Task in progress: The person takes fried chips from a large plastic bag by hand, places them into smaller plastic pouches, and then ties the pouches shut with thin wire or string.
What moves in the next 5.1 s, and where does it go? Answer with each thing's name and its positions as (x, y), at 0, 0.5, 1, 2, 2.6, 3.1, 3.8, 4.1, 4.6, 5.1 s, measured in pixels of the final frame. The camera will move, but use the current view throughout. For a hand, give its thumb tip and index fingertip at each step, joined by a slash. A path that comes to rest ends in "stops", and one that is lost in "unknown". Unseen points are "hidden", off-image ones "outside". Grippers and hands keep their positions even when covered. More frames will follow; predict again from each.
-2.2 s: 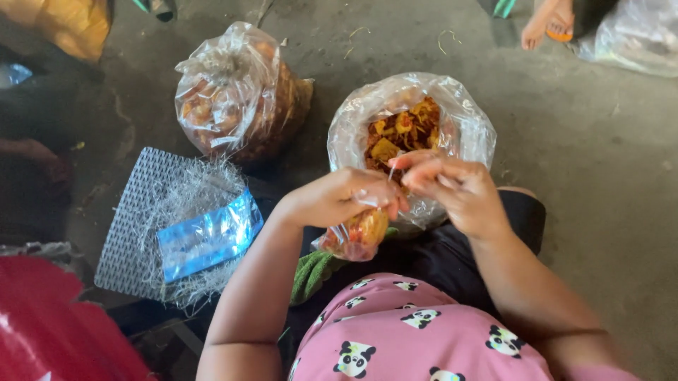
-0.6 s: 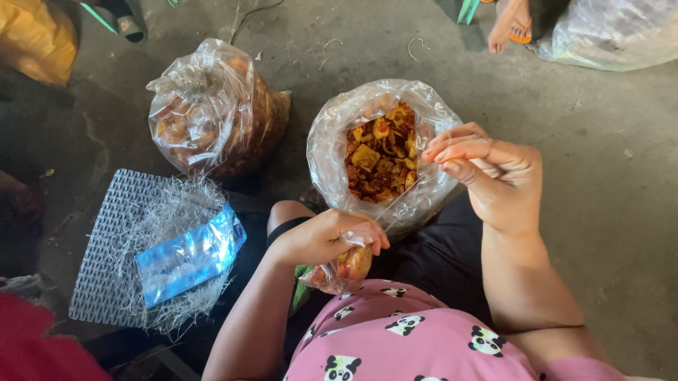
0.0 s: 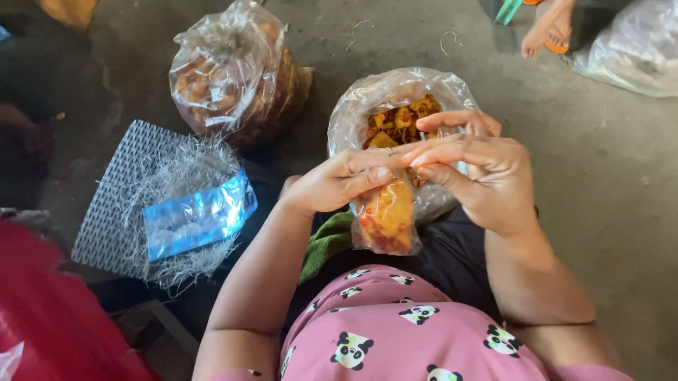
small clear pouch filled with chips: (385, 212) (381, 222) (378, 196) (369, 185) (384, 180) (446, 200) (407, 150) (426, 230) (394, 203) (436, 186)
thin silver twist tie: (394, 151) (383, 164) (402, 177) (364, 193) (386, 142) (375, 160) (361, 183) (413, 171) (410, 175) (439, 177)
left hand: (388, 177)/(420, 163) (383, 178)/(385, 197) (359, 151)/(372, 162) (356, 148)/(342, 153) (363, 166)/(351, 161) (371, 140)/(387, 154) (349, 120)/(356, 132) (408, 189)/(394, 193) (382, 170)/(386, 163) (419, 183)/(414, 180)
right hand: (420, 166)/(419, 164) (385, 169)/(384, 165) (424, 193)/(422, 190) (378, 218)/(370, 227) (408, 126)/(414, 131) (373, 209)/(367, 214) (365, 208)/(361, 211) (425, 162)/(421, 165) (432, 169)/(427, 173) (461, 177)/(464, 174)

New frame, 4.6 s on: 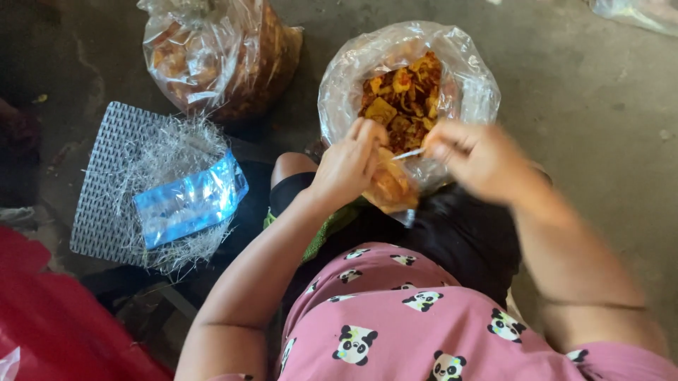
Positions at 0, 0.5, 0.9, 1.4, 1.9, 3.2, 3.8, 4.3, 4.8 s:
small clear pouch filled with chips: (390, 185) (434, 169) (568, 249) (492, 216) (496, 210) (485, 231) (493, 227) (467, 223) (468, 234)
thin silver twist tie: (407, 155) (438, 159) (460, 166) (491, 176) (476, 191) hidden hidden hidden hidden
left hand: (376, 150)/(380, 142) (415, 166)/(410, 163) (471, 191)/(468, 186) (476, 181)/(470, 185) (461, 191)/(462, 190) (489, 201)/(481, 206) (485, 202)/(472, 211) (458, 201)/(455, 208) (464, 205)/(463, 208)
right hand: (430, 148)/(425, 152) (462, 159)/(465, 155) (473, 186)/(470, 160) (508, 165)/(513, 161) (485, 196)/(490, 210) (498, 193)/(506, 199) (488, 231)/(487, 196) (592, 207)/(564, 203) (517, 233)/(489, 246)

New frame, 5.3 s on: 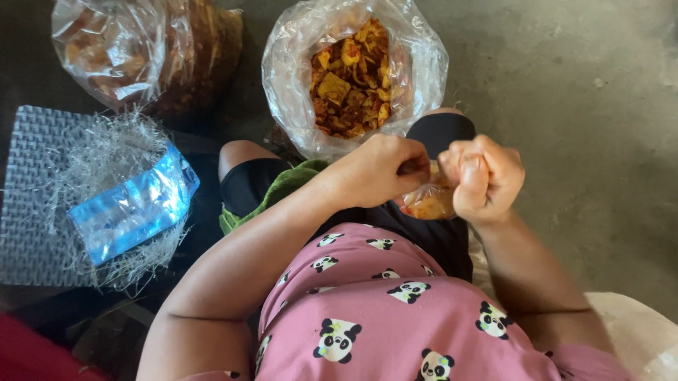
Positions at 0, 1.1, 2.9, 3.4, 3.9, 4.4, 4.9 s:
small clear pouch filled with chips: (428, 196) (442, 170) hidden hidden hidden hidden hidden
green hand towel: (280, 188) (280, 188) (280, 188) (193, 225) (216, 230) (257, 218) (257, 218)
left hand: (425, 170)/(420, 172) (418, 149)/(422, 148) (327, 186)/(295, 145) (272, 137)/(239, 113) (257, 136)/(281, 173) (119, 188)/(97, 186) (133, 203)/(117, 203)
right hand: (471, 153)/(463, 184) (523, 112)/(495, 118) (428, 170)/(407, 130) (258, 164)/(258, 137) (243, 142)/(235, 139) (182, 190)/(176, 187) (170, 200)/(175, 192)

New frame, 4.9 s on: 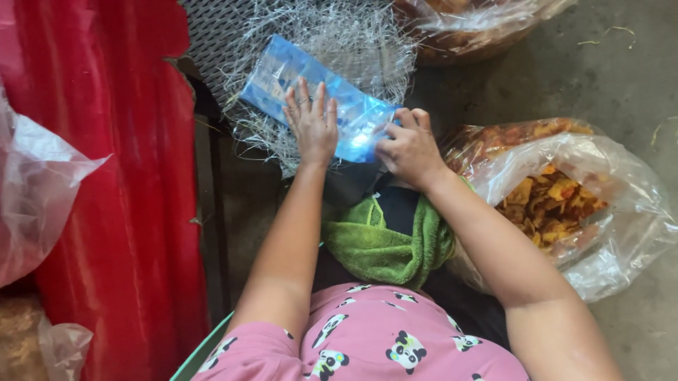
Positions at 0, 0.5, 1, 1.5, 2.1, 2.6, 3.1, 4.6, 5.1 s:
empty clear plastic pouch: hidden (492, 130) (574, 221) (603, 330) (592, 343) (592, 306) (564, 289) (544, 250) (543, 238)
left hand: (334, 101)/(323, 83) (390, 96)/(408, 60) (577, 155)/(542, 174) (668, 340)/(620, 319) (630, 315)/(577, 301) (643, 361)/(591, 332) (562, 242)/(534, 208) (535, 236)/(530, 213) (589, 202)/(568, 208)
right hand: (370, 151)/(380, 151) (554, 133)/(549, 137) (677, 248)/(667, 255) (591, 314)/(636, 317) outside/(655, 374) (546, 344)/(579, 331) (543, 329)/(580, 313) (484, 284)/(525, 259) (543, 323)/(532, 314)

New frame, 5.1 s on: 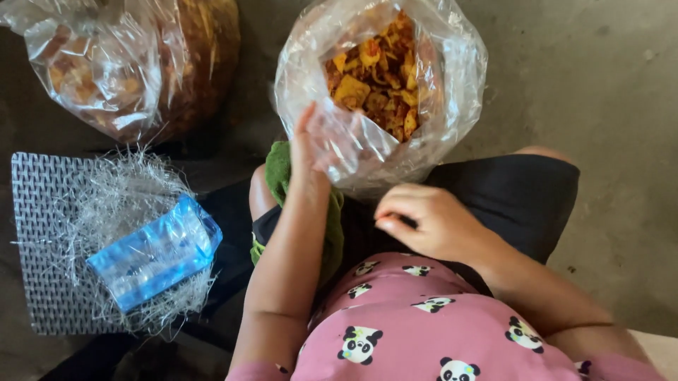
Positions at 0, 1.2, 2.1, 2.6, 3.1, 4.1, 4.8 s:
empty clear plastic pouch: (347, 143) (394, 115) (361, 97) (351, 96) (353, 97) (338, 99) (338, 97)
left hand: (320, 96)/(334, 104) (367, 68)/(394, 79) (319, 63)/(344, 69) (306, 70)/(325, 75) (308, 68)/(328, 72) (294, 66)/(313, 67) (292, 61)/(316, 60)
right hand: (377, 222)/(373, 221) (388, 103)/(381, 97) (398, 110)/(413, 90) (408, 70)/(420, 61) (397, 79)/(407, 62) (380, 84)/(379, 77) (366, 22)/outside

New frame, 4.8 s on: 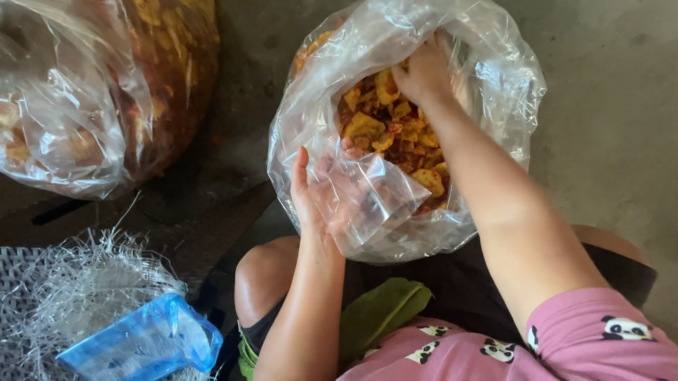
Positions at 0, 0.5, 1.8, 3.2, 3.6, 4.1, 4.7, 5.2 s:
empty clear plastic pouch: (366, 196) (362, 196) (346, 191) (341, 190) (346, 194) (346, 189) (382, 179) (372, 166)
left hand: (304, 148)/(336, 143) (307, 148)/(328, 158) (280, 148)/(314, 138) (278, 148)/(315, 139) (275, 153)/(311, 136) (278, 146)/(310, 140) (312, 140)/(350, 130) (303, 142)/(349, 131)
right hand: (388, 60)/(398, 28) (377, 94)/(392, 32) (400, 191)/(392, 163) (367, 58)/(368, 48) (337, 118)/(349, 88) (387, 121)/(389, 117) (419, 193)/(415, 184) (399, 187)/(390, 167)

